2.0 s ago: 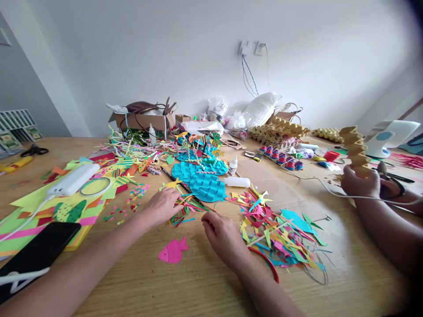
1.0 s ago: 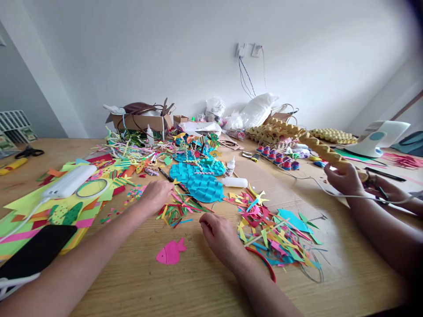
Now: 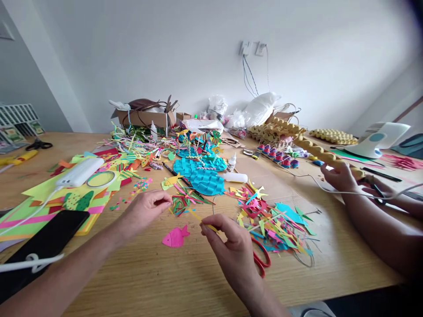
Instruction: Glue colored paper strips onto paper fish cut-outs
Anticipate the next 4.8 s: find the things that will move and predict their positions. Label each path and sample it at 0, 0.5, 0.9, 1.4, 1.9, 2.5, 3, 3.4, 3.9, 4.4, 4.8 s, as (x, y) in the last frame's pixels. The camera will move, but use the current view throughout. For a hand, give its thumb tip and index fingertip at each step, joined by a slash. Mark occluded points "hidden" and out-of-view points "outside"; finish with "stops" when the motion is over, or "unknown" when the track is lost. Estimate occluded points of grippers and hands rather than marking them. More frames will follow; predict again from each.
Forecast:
long yellow paper strip: (213, 229) (189, 236) (189, 236) (189, 234) (186, 238) (181, 239) (174, 242) stops
left hand: (173, 206)/(173, 213) (187, 220)/(182, 227) (185, 221)/(180, 228) (181, 220)/(184, 223) (182, 223)/(174, 230) (181, 228)/(174, 236) (170, 229)/(169, 235) stops
right hand: (204, 227)/(201, 227) (194, 247)/(185, 244) (210, 229)/(198, 240) (192, 235)/(190, 251) (200, 236)/(195, 239) (189, 255)/(181, 257) (176, 254)/(178, 265) stops

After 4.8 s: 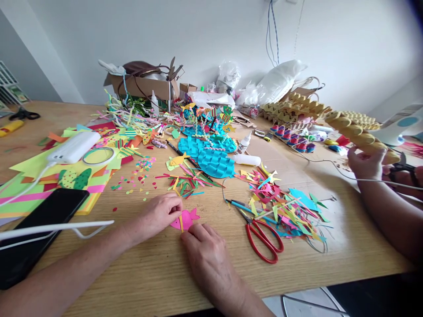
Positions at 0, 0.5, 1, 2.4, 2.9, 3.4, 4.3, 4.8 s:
long yellow paper strip: (182, 225) (182, 226) (181, 225) (183, 232) (183, 233) (183, 235) (183, 233) (183, 231)
left hand: (176, 211)/(177, 217) (177, 211)/(176, 217) (178, 210)/(179, 215) (171, 250)/(186, 242) (172, 251)/(187, 245) (172, 255)/(187, 250) (163, 213)/(181, 212) (163, 211)/(181, 211)
right hand: (188, 238)/(185, 246) (188, 238)/(186, 247) (186, 240)/(185, 248) (189, 217)/(185, 225) (185, 214)/(182, 220) (186, 214)/(183, 218) (187, 240)/(177, 235) (191, 245)/(179, 238)

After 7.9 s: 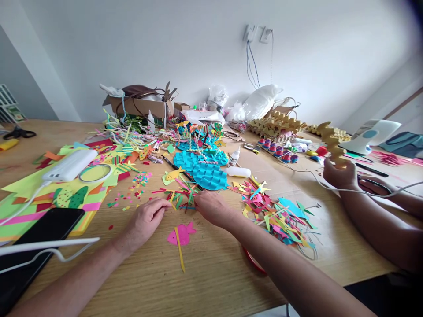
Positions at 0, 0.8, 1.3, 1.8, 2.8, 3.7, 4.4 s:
blue paper strip: (193, 207) (193, 207) (193, 207) (193, 207) (193, 207) (193, 208) (211, 200)
left hand: (163, 208)/(171, 209) (162, 206)/(170, 207) (162, 206)/(170, 207) (161, 206)/(170, 207) (149, 194)/(152, 189) (160, 202)/(168, 201) (208, 195)/(199, 204)
right hand: (201, 205)/(199, 209) (199, 204)/(198, 207) (200, 204)/(198, 206) (189, 200)/(193, 202) (210, 199)/(207, 203) (207, 207)/(201, 208) (219, 201)/(217, 205)

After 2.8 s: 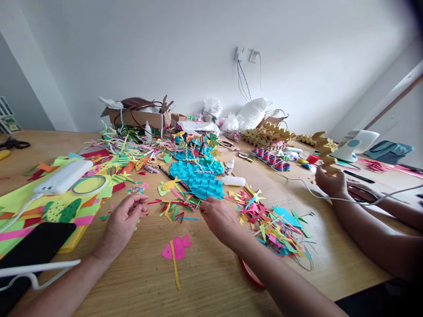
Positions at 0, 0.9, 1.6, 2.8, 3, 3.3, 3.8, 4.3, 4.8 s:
blue paper strip: (190, 219) (188, 219) (205, 211) (185, 240) (182, 245) (178, 250) stops
left hand: (144, 205)/(147, 200) (155, 214)/(163, 213) (203, 206)/(194, 215) (186, 229)/(177, 234) (182, 233)/(176, 237) (177, 236)/(173, 239) (172, 235)/(172, 241) stops
right hand: (206, 210)/(203, 213) (203, 217)/(197, 219) (214, 212)/(212, 216) (195, 249)/(189, 253) (191, 255)/(188, 262) (184, 264)/(185, 271) (182, 266)/(184, 273) stops

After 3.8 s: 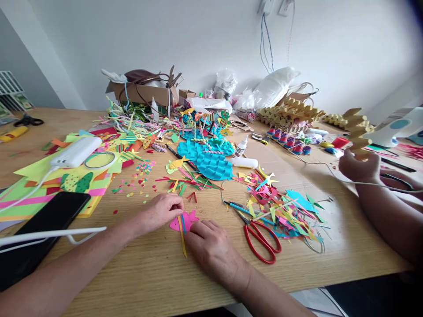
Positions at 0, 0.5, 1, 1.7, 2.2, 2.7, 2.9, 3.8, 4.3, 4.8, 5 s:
left hand: (179, 210)/(179, 215) (180, 211)/(178, 216) (181, 211)/(178, 215) (181, 210)/(178, 216) (180, 211)/(179, 215) (176, 203)/(180, 209) (175, 230)/(187, 232) (176, 255)/(187, 246) (173, 251)/(188, 248) (157, 229)/(178, 229) (166, 228)/(181, 230)
right hand: (188, 238)/(191, 244) (188, 240)/(191, 246) (187, 239)/(191, 247) (188, 238)/(190, 247) (187, 241)/(191, 249) (201, 245)/(196, 249) (199, 224)/(194, 230) (186, 217)/(184, 223) (187, 210)/(184, 214) (198, 247)/(194, 244) (191, 259)/(191, 261)

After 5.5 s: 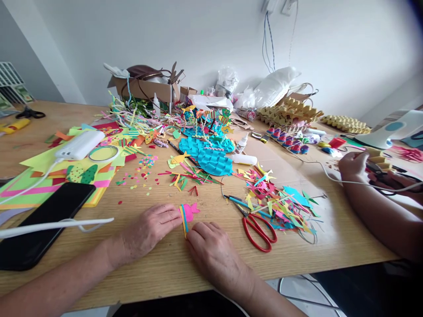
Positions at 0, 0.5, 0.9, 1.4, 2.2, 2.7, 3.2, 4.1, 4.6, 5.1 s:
long yellow paper strip: (184, 224) (184, 222) (182, 215) stops
short yellow paper strip piece: hidden hidden (198, 224) (206, 220) (196, 225) (193, 217) (188, 214) stops
left hand: (174, 224)/(185, 221) (175, 225)/(185, 222) (174, 229)/(185, 222) (180, 220)/(179, 230) (198, 211)/(191, 226) (198, 209)/(190, 213) (189, 205)/(186, 209) (185, 204)/(184, 208) stops
right hand: (191, 238)/(191, 246) (192, 234)/(191, 240) (203, 225)/(201, 233) (213, 220)/(211, 227) (207, 236)/(201, 236) (201, 227)/(199, 232) (192, 222)/(191, 226) stops

